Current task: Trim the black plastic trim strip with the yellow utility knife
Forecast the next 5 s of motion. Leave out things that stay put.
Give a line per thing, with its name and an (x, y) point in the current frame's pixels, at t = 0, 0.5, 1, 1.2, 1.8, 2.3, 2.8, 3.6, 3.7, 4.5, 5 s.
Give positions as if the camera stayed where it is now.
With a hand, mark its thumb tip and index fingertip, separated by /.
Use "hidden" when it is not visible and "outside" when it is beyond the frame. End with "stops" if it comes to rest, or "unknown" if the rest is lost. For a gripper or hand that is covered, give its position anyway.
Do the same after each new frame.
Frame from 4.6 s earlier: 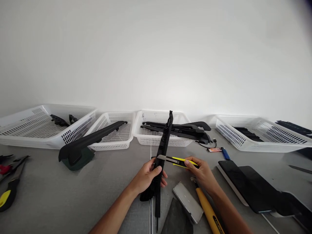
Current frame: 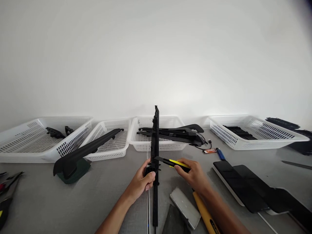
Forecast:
long black plastic trim strip: (155, 145) (154, 144) (152, 145) (152, 145) (154, 145) (156, 145) (155, 145) (153, 145) (153, 144) (160, 147) (162, 150)
yellow and black utility knife: (175, 163) (176, 166) (177, 167) (175, 169) (174, 170) (169, 177) (172, 170) (175, 171) (175, 169) (176, 166) (173, 170)
left hand: (156, 171)/(153, 158) (153, 167)/(152, 153) (158, 173)/(157, 162) (158, 174)/(157, 161) (160, 176)/(159, 160) (162, 181)/(161, 165) (161, 180)/(159, 165) (159, 177)/(156, 164) (159, 176)/(156, 163) (156, 169)/(152, 154) (157, 173)/(160, 174)
right hand: (175, 165)/(174, 168) (176, 166)/(176, 170) (177, 168)/(178, 171) (176, 170)/(176, 173) (174, 172)/(174, 174) (171, 176)/(171, 178) (173, 173)/(173, 175) (177, 172)/(179, 175) (177, 172)/(179, 175) (178, 167)/(179, 172) (175, 170)/(177, 176)

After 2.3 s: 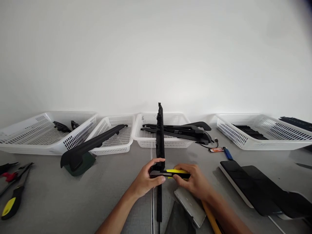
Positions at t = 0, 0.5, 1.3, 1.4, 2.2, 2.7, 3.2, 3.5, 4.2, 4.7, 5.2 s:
long black plastic trim strip: (160, 142) (160, 141) (157, 141) (157, 141) (164, 143) (167, 147) (167, 150) (165, 154) (160, 163) (156, 165) (157, 169)
yellow and black utility knife: (173, 174) (176, 167) (179, 168) (179, 166) (181, 163) (178, 167) (180, 164) (180, 163) (179, 163) (176, 163) (176, 165)
left hand: (167, 178)/(165, 161) (166, 177)/(163, 162) (163, 173)/(160, 160) (163, 173)/(160, 160) (160, 165)/(156, 151) (161, 169)/(164, 171) (164, 173)/(166, 173) (163, 180)/(165, 171) (163, 170)/(162, 169) (160, 166)/(162, 168) (158, 163)/(161, 170)
right hand: (175, 173)/(175, 175) (177, 170)/(177, 172) (182, 169)/(183, 172) (182, 169)/(183, 172) (182, 165)/(183, 169) (179, 167)/(181, 173) (182, 165)/(182, 169) (181, 164)/(181, 169) (179, 164)/(178, 167) (176, 165)/(176, 168) (176, 165)/(177, 169)

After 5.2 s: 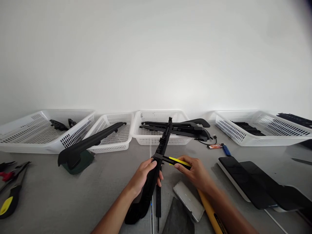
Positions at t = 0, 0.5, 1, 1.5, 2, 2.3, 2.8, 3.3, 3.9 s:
long black plastic trim strip: (156, 166) (155, 174) (154, 181) (152, 184) (152, 185) (152, 185) (152, 187) (152, 189) (151, 192)
yellow and black utility knife: (175, 162) (178, 157) (176, 159) (175, 160) (174, 163) (175, 164) (178, 160) (177, 162) (178, 158)
left hand: (157, 160)/(160, 167) (159, 161)/(160, 173) (159, 166)/(161, 165) (159, 161)/(158, 174) (160, 162)/(158, 176) (160, 163)/(157, 175) (161, 166)/(156, 178) (161, 164)/(159, 181) (161, 167)/(162, 170)

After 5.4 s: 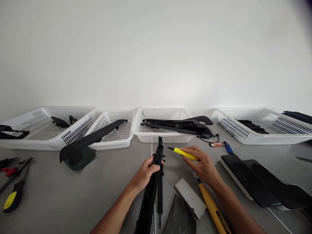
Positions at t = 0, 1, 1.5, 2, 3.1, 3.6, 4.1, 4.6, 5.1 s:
long black plastic trim strip: (151, 191) (153, 190) (156, 183) (157, 182) (158, 183) (159, 180) (159, 178) (160, 173) (159, 171)
yellow and black utility knife: (182, 153) (179, 161) (181, 157) (179, 160) (180, 161) (183, 154) stops
right hand: (183, 156)/(179, 149) (180, 164)/(174, 159) (181, 160)/(175, 155) (181, 162)/(174, 157) (181, 164)/(175, 160) (184, 157)/(179, 152) (185, 159)/(180, 152) stops

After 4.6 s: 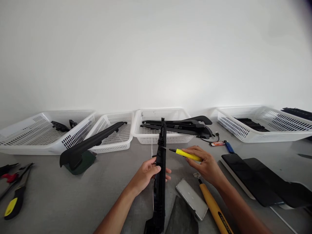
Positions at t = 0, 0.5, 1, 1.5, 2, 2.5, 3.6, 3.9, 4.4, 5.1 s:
long black plastic trim strip: (160, 174) (159, 173) (159, 170) (158, 166) (157, 165) (156, 164) (154, 162) (155, 162) (157, 156) (154, 153)
yellow and black utility knife: (184, 154) (185, 155) (182, 160) (181, 160) (177, 160) (180, 158) (180, 159) (179, 160) (180, 158) (178, 165)
left hand: (163, 166)/(167, 163) (161, 164)/(166, 161) (160, 162)/(165, 159) (160, 160)/(162, 155) (159, 160)/(160, 153) (158, 158)/(159, 153) (157, 156)/(159, 152) (157, 157)/(159, 152) (155, 155)/(160, 152) (152, 152)/(157, 150)
right hand: (186, 157)/(180, 151) (187, 159)/(180, 153) (185, 163)/(177, 158) (183, 162)/(177, 161) (179, 163)/(173, 162) (182, 161)/(177, 160) (183, 161)/(178, 161) (182, 163)/(177, 162) (181, 161)/(176, 155) (181, 169)/(174, 165)

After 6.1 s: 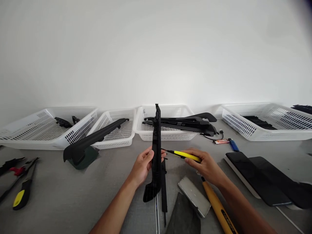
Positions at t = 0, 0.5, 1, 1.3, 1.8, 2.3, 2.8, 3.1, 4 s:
yellow and black utility knife: (182, 155) (181, 159) (180, 162) (179, 164) (179, 161) (178, 159) (181, 156) stops
right hand: (184, 159)/(179, 156) (184, 160)/(178, 155) (183, 165)/(176, 160) (184, 166)/(175, 160) (182, 164)/(175, 161) (181, 162)/(175, 158) (183, 159)/(177, 156) stops

